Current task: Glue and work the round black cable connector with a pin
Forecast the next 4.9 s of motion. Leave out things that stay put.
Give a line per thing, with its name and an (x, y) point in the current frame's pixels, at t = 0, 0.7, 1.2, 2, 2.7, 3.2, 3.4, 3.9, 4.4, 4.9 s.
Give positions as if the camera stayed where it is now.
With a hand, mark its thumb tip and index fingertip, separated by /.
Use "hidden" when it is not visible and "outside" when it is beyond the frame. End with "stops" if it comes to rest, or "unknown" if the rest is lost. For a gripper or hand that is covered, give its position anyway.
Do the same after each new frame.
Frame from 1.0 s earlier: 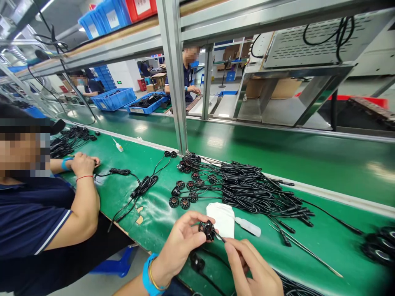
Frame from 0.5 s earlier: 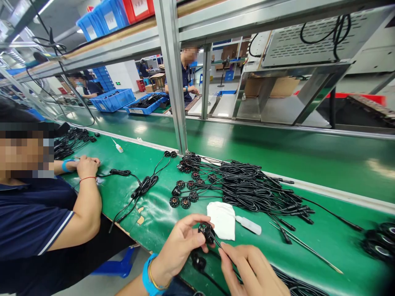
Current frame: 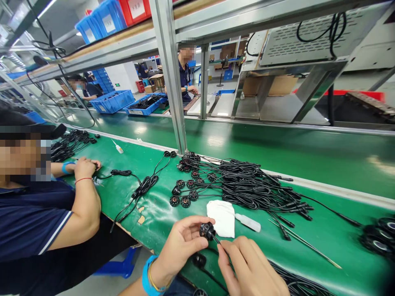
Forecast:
left hand: (208, 241)/(209, 220) (212, 234)/(213, 217) (211, 235)/(215, 219) (213, 232)/(216, 220) (209, 230)/(217, 218) (210, 233)/(218, 221) (209, 234)/(217, 222) (205, 228)/(212, 222) (213, 242)/(212, 227) (218, 246)/(216, 232)
right hand: (224, 249)/(224, 255) (217, 244)/(216, 249) (220, 243)/(217, 251) (220, 243)/(218, 253) (218, 244)/(217, 244) (222, 247)/(220, 250) (221, 249)/(219, 251) (218, 252)/(220, 245) (223, 253)/(222, 252) (224, 255)/(221, 250)

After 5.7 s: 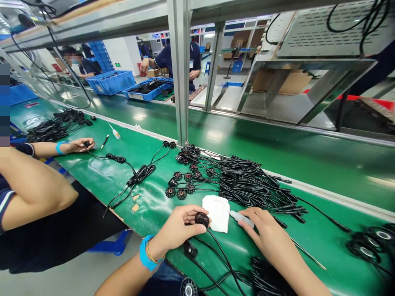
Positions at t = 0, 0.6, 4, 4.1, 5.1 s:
small white glue bottle: (243, 220) (246, 223) hidden (257, 228) (243, 216)
left hand: (209, 232)/(209, 216) (210, 234)/(211, 221) (207, 221)/(203, 212) stops

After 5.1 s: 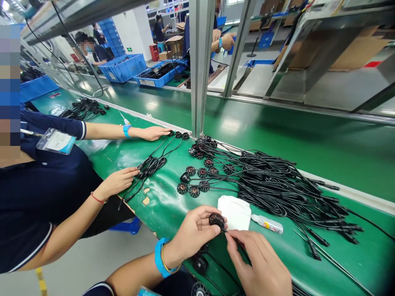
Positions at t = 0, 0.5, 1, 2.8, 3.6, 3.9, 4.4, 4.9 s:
long thin metal pin: (331, 260) (331, 260) (331, 260) hidden (244, 269) (241, 262) (242, 267) (272, 264)
left hand: (225, 230)/(223, 215) (224, 231)/(222, 217) (216, 238)/(222, 222) (218, 235)/(221, 217) (219, 237)/(221, 218) (219, 238)/(222, 219) (219, 236)/(222, 218) (219, 235)/(223, 221)

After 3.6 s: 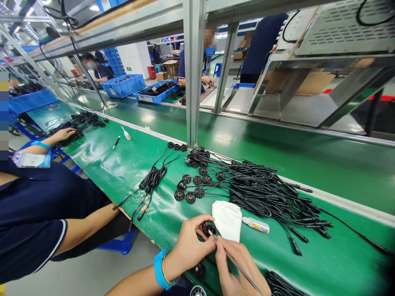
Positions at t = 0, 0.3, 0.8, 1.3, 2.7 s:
long thin metal pin: (238, 266) (234, 260) (235, 263) (260, 257) (320, 259)
right hand: (217, 247)/(215, 241) (217, 246)/(215, 240) (217, 246)/(215, 241) (238, 243)/(233, 240) (313, 262)/(312, 249)

